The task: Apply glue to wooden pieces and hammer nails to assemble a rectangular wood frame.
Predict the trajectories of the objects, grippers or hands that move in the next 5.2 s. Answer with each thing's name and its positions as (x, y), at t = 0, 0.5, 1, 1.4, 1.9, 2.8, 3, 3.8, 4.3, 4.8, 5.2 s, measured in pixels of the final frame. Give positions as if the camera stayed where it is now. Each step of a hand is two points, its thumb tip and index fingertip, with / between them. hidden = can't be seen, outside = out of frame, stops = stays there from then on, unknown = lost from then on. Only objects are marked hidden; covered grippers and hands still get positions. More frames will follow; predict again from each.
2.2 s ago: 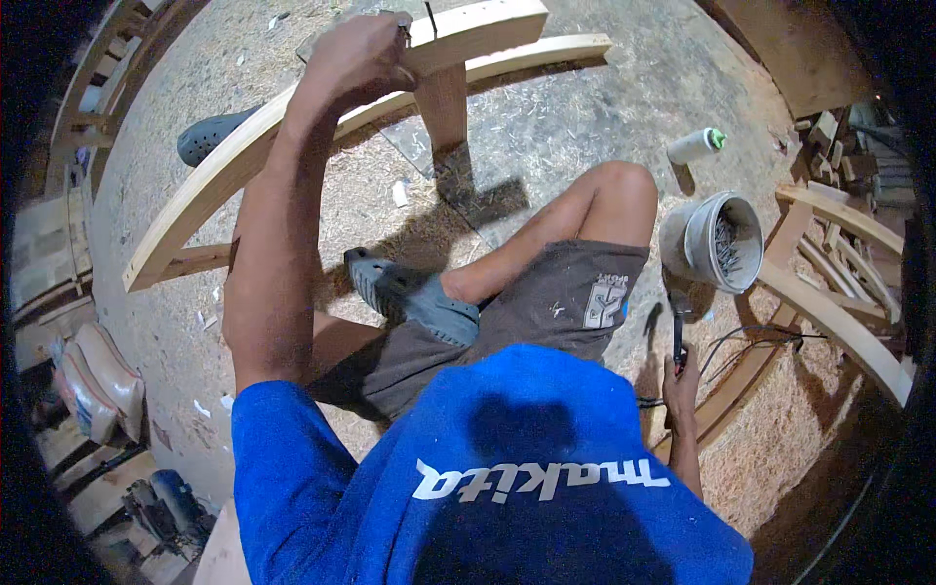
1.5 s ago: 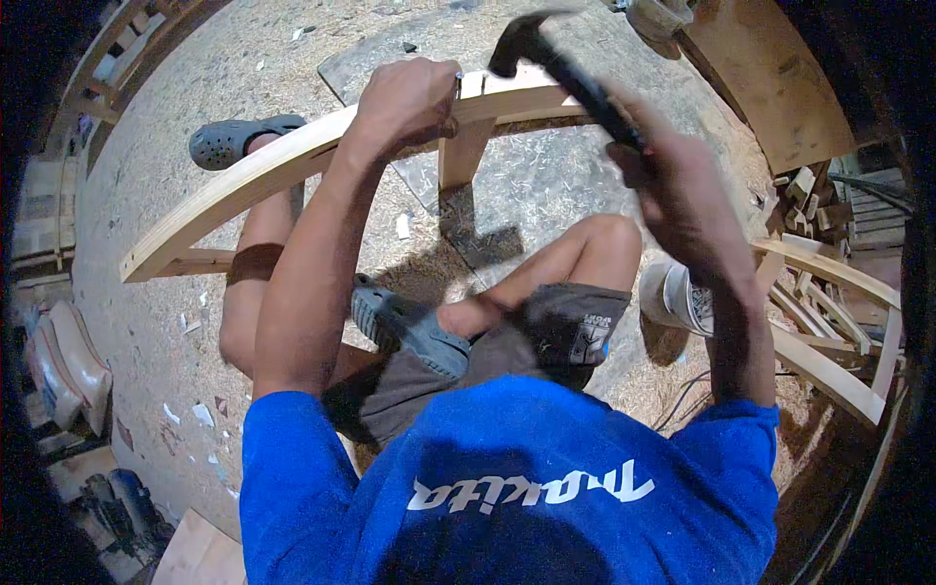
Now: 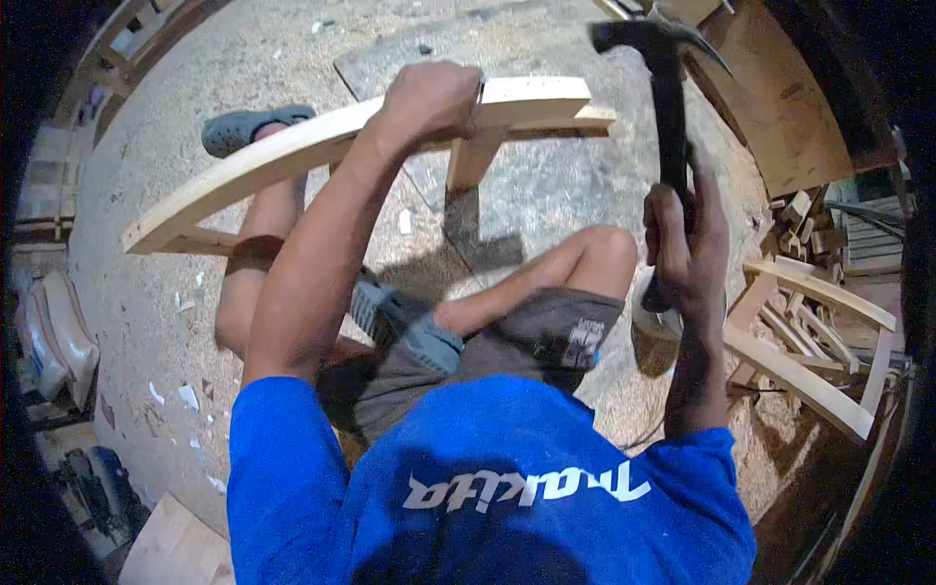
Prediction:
claw hammer: (670, 124) (736, 107) (713, 71) (602, 63) (663, 203) hidden hidden (605, 388) (605, 388) (605, 388) hidden
curved wooden rail with two posts: (329, 137) (318, 131) (323, 136) (324, 133) (328, 137) (392, 350) (382, 361) (500, 175) (518, 167) (512, 166) (471, 173)
white glue bottle with green cap: (680, 219) (680, 219) (680, 219) (680, 219) (680, 219) (680, 219) (680, 219) (680, 219) (660, 221) (652, 186) (569, 64)
left hand: (465, 105)/(458, 90) (450, 122)/(427, 89) (451, 134)/(427, 102) (455, 120)/(432, 96) (455, 128)/(434, 104) (208, 294)/(178, 287) (217, 321)/(206, 321) (296, 186)/(264, 153) (327, 152)/(318, 115) (277, 154)/(251, 128) (335, 169)/(312, 141)
right hand: (663, 200)/(673, 153) (717, 182)/(734, 134) (712, 107)/(708, 80) (640, 137)/(631, 113) (649, 254)/(665, 219) (504, 230)/(525, 204) (460, 255)/(495, 205) (650, 120)/(701, 106) (671, 180)/(676, 166) (658, 205)/(660, 203) (578, 49)/(556, 35)

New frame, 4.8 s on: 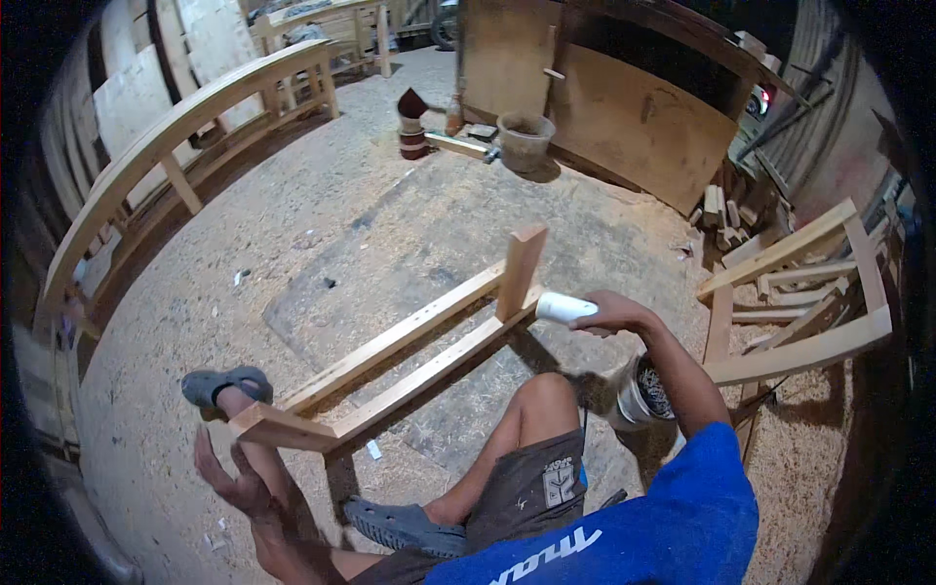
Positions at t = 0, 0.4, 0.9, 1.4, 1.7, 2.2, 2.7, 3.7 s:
curved wooden rail with two posts: (436, 369) (408, 388) (402, 392) (398, 393) (400, 393) (427, 377) (438, 369) (436, 373)
white glue bottle with green cap: (567, 309) (401, 301) (194, 379) (212, 379) (231, 365) (559, 167) (570, 180) (622, 321)
left hand: (242, 438)/(214, 421) (294, 431)/(266, 411) (296, 420)/(287, 406) (295, 422)/(281, 408) (299, 430)/(274, 412) (274, 440)/(262, 428) (268, 441)/(259, 431) (385, 358)/(361, 342)
right hand: (575, 331)/(580, 322) (401, 293)/(392, 269) (208, 330)/(184, 321) (246, 323)/(208, 331) (268, 312)/(231, 313) (591, 143)/(550, 137) (605, 160)/(566, 158) (625, 323)/(625, 314)

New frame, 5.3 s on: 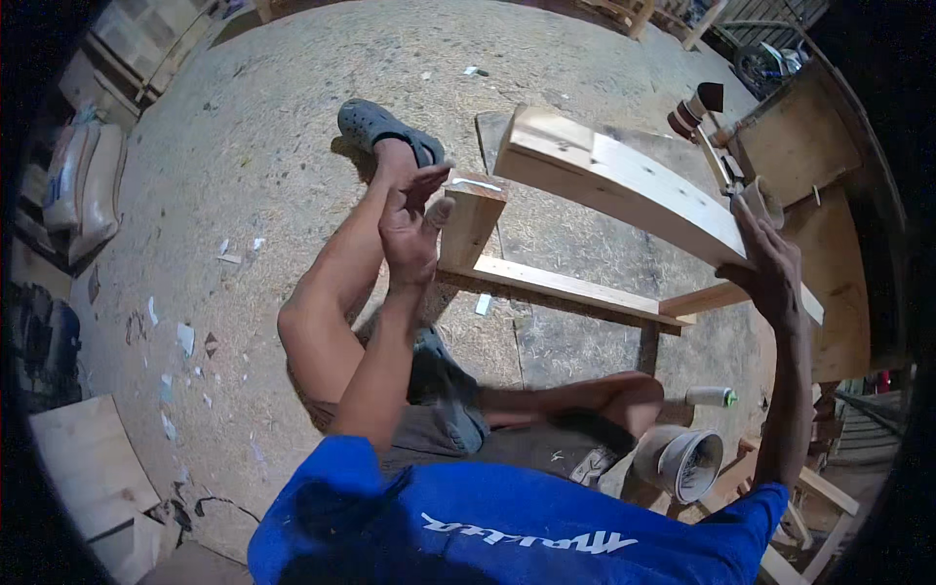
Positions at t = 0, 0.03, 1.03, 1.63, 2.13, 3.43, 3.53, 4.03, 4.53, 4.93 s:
curved wooden rail with two posts: (567, 290) (567, 290) (592, 291) (593, 292) (592, 292) (579, 273) (578, 274) (582, 278) (595, 284) (588, 292)
curved wooden plank: (651, 190) (647, 188) (639, 193) (638, 203) (639, 209) (590, 126) (586, 125) (590, 136) (606, 150) (649, 223)
steel nail: hidden hidden hidden hidden hidden hidden hidden (697, 467) (717, 462) (755, 318)
left hand: (451, 204)/(430, 172) (457, 202)/(438, 170) (513, 186)/(506, 163) (511, 189)/(505, 167) (535, 190)/(523, 154) (428, 130)/(441, 126) (428, 130)/(436, 126) (439, 140)/(447, 128) (432, 156)/(450, 136) (513, 200)/(506, 173)
right hand: (726, 270)/(745, 195) (719, 270)/(732, 191) (702, 253)/(700, 187) (702, 252)/(699, 187) (703, 264)/(701, 194) (722, 456)/(719, 459) (714, 458)/(713, 461) (705, 459)/(707, 453) (738, 455)/(736, 453) (763, 337)/(763, 327)

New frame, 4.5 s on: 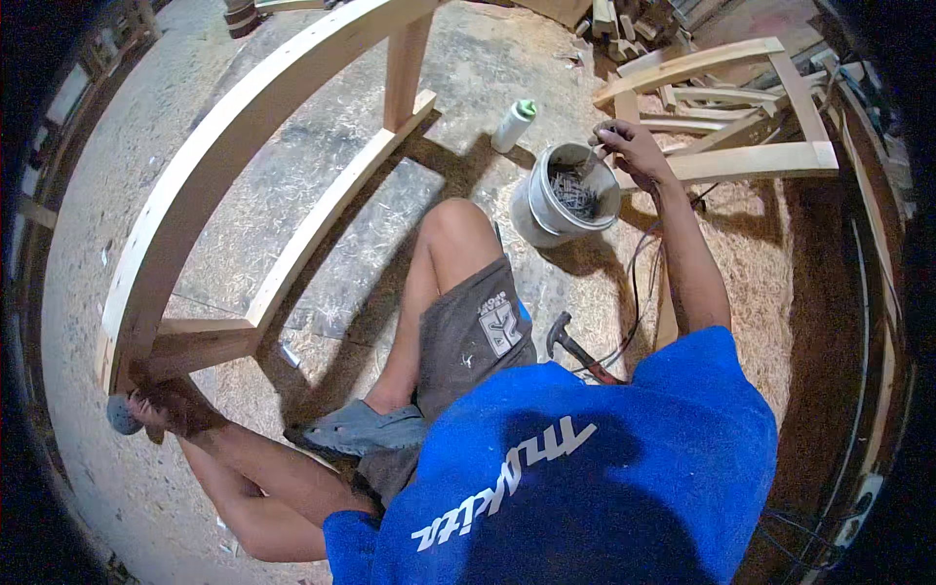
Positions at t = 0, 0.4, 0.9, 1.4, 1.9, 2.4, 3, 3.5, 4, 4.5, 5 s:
claw hammer: (579, 352) hidden hidden hidden hidden hidden hidden (564, 330) (597, 281) (305, 358) (55, 272)
curved wooden rail with two posts: (329, 205) (269, 267) (223, 317) (218, 318) (227, 314) (228, 313) (261, 306) (269, 301) (273, 293) (275, 278) (283, 260)
curved wooden plank: (219, 129) (219, 169) (167, 272) (154, 318) (176, 240) (177, 252) (197, 183) (196, 182) (204, 170) (227, 138) (232, 132)
steel nail: (592, 161) (349, 93) (98, 368) (94, 364) stops
steel nail: hidden hidden hidden hidden (82, 341) (95, 360) (101, 323) stops
left hand: (138, 397)/(126, 366) (173, 339)/(153, 332) (166, 340)/(144, 324) (161, 344)/(143, 322) (166, 335)/(145, 323) (166, 337)/(144, 324) (161, 327)/(141, 316) (155, 332)/(133, 322) (153, 336)/(133, 325) (173, 288)/(150, 275) (177, 284)/(155, 272)
right hand: (600, 134)/(596, 134) (380, 90)/(369, 82) (94, 343)/(90, 322) (111, 353)/(91, 343) (97, 303)/(77, 298) (103, 316)/(90, 311) (301, 198)/(280, 171) (571, 321)/(583, 320) (598, 270)/(597, 255) (448, 263)/(427, 233) (249, 155)/(177, 113)

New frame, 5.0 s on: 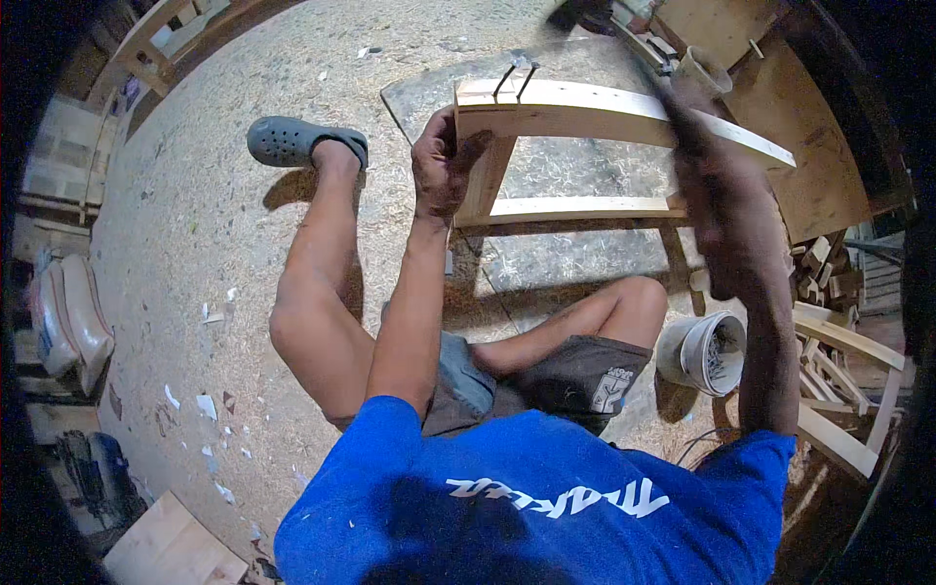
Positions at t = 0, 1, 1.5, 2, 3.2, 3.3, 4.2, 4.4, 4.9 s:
claw hammer: (651, 73) (621, 106) (623, 120) (878, 226) (791, 65) (847, 81) (646, 478) hidden hidden
curved wooden rail with two posts: (573, 209) (575, 207) (575, 209) (575, 209) (584, 210) (585, 211) (614, 216) (611, 231) (551, 162)
curved wooden plank: (626, 114) (599, 117) (651, 126) (637, 117) (645, 124) (644, 122) (651, 116) (666, 153) (686, 192)
left hand: (489, 136)/(478, 110) (490, 138)/(475, 113) (491, 138)/(479, 110) (489, 137)/(481, 111) (494, 141)/(483, 112) (492, 141)/(483, 113) (483, 127)/(478, 111) (500, 175)/(482, 152) (498, 388)/(516, 347)
right hand: (692, 163)/(683, 99) (676, 201)/(668, 144) (668, 206)/(659, 148) unknown

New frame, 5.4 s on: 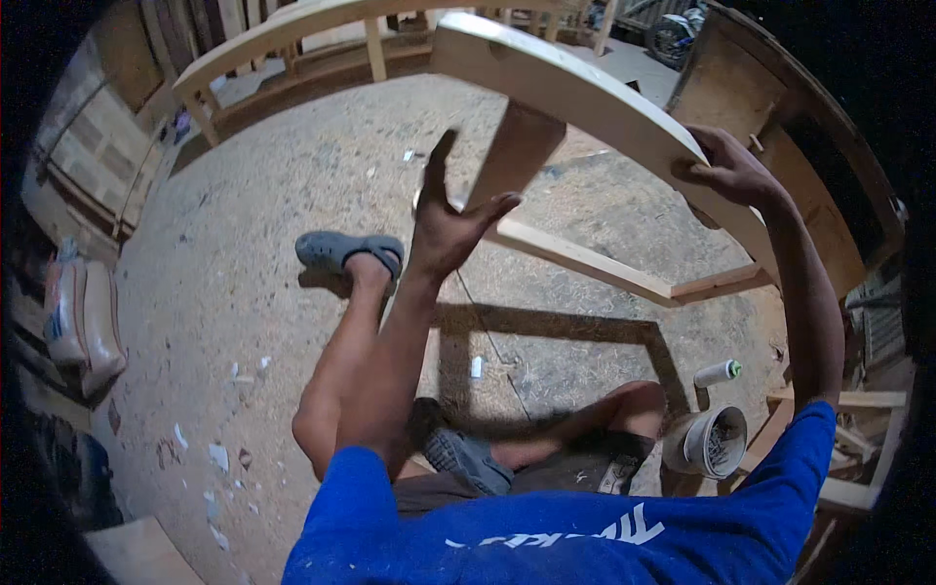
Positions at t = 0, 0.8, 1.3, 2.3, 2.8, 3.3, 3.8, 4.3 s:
curved wooden rail with two posts: (563, 256) (559, 316) (565, 322) (586, 320) (589, 323) (589, 323) (574, 318) (579, 320)
curved wooden plank: (622, 117) (565, 234) (572, 232) (595, 205) (597, 210) (594, 208) (571, 200) (580, 204)
left hand: (513, 199)/(463, 137) (527, 264)/(511, 244) (528, 265)/(514, 238) (444, 237)/(444, 222) (467, 249)/(454, 228) (461, 244)/(452, 228) (436, 235)/(437, 214) (447, 239)/(443, 219)
right hand: (675, 175)/(664, 141) (621, 255)/(610, 224) (615, 249)/(610, 217) (707, 427)/(711, 434) (729, 423)/(731, 424) (708, 427)/(714, 426) (708, 428)/(711, 434) (701, 431)/(710, 434)

